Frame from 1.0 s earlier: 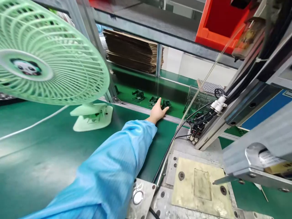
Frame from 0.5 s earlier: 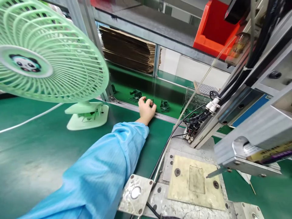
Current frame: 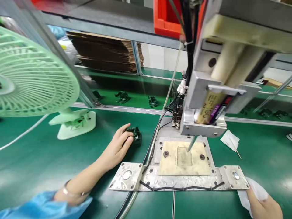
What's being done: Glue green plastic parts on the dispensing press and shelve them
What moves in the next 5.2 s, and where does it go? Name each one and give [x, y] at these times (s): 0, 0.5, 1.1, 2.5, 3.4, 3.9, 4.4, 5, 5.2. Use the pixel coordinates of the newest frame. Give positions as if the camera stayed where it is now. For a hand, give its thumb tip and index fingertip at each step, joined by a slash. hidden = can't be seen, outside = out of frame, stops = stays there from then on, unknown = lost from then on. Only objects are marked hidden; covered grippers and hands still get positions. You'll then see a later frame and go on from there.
green plastic part: [134, 136] [122, 141] [190, 162] [186, 154] stops
crumpled white tissue: [252, 193] [248, 193] [248, 192] [246, 182] [247, 183] stops
left hand: [132, 139]/[133, 139] [128, 134]/[117, 132] [198, 162]/[188, 154] [134, 164]/[134, 162] stops
right hand: [248, 183]/[246, 188] [244, 184]/[241, 183] [243, 185]/[241, 183] [235, 169]/[238, 175] stops

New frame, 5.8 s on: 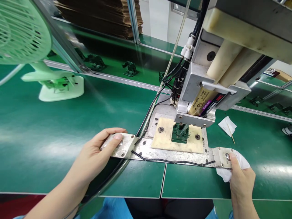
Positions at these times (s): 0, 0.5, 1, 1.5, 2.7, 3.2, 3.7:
green plastic part: [180, 133] [180, 133] [180, 133] [180, 133] [181, 131] [177, 143] [162, 171]
left hand: [123, 134]/[124, 134] [123, 134]/[125, 134] [123, 135]/[123, 134] [124, 133]/[123, 134] [182, 143]/[178, 118] [186, 135]/[182, 132] [161, 188]/[158, 150]

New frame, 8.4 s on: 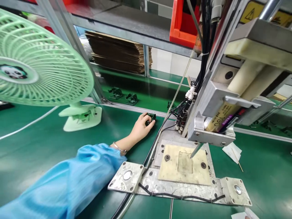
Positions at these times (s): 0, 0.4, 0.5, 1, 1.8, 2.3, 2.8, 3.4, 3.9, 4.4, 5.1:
green plastic part: [150, 119] [151, 124] [147, 123] [182, 176] [187, 160] stops
crumpled white tissue: hidden outside outside outside outside [247, 199] stops
left hand: [153, 121]/[150, 122] [154, 125]/[151, 123] [150, 124]/[145, 117] [190, 177]/[184, 160] [168, 168]/[164, 145] [140, 167]/[137, 163] [136, 165]/[135, 164] stops

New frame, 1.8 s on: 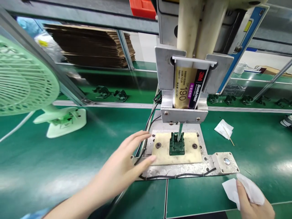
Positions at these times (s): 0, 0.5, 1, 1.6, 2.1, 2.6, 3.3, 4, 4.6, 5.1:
crumpled white tissue: [243, 190] [236, 168] stops
left hand: [154, 154]/[150, 135] [128, 158]/[128, 155] [124, 157]/[126, 156] [125, 156]/[127, 156] [125, 157]/[126, 156] [126, 155]/[127, 156] [126, 156]/[126, 157] [126, 155]/[126, 157] [127, 155]/[126, 157] [138, 157]/[134, 141]
right hand: [238, 181]/[239, 185] [224, 156]/[229, 161] [226, 156]/[230, 160] stops

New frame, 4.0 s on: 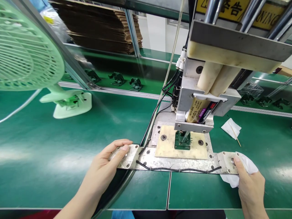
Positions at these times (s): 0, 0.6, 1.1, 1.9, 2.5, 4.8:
green plastic part: [182, 140] [182, 140] [182, 140] [176, 161] [174, 211] hidden
crumpled white tissue: [241, 168] [241, 168] [240, 167] [241, 168] [244, 199] hidden
left hand: [131, 144]/[131, 145] [132, 144]/[131, 145] [144, 147]/[140, 130] [188, 147]/[182, 148] outside/[164, 189] unknown
right hand: [233, 157]/[235, 160] [233, 157]/[235, 160] [233, 156]/[234, 160] [233, 157]/[234, 158] [227, 189]/[238, 182] unknown

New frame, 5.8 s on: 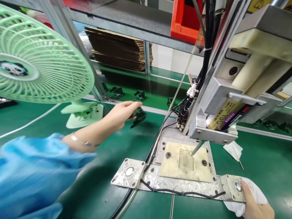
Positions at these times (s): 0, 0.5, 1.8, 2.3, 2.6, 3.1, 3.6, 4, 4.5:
green plastic part: [138, 116] [167, 189] [187, 158] stops
left hand: [142, 101]/[142, 107] [162, 198]/[169, 171] unknown
right hand: [240, 184]/[243, 189] [240, 180]/[240, 182] [235, 179]/[239, 181] [237, 179]/[241, 180] stops

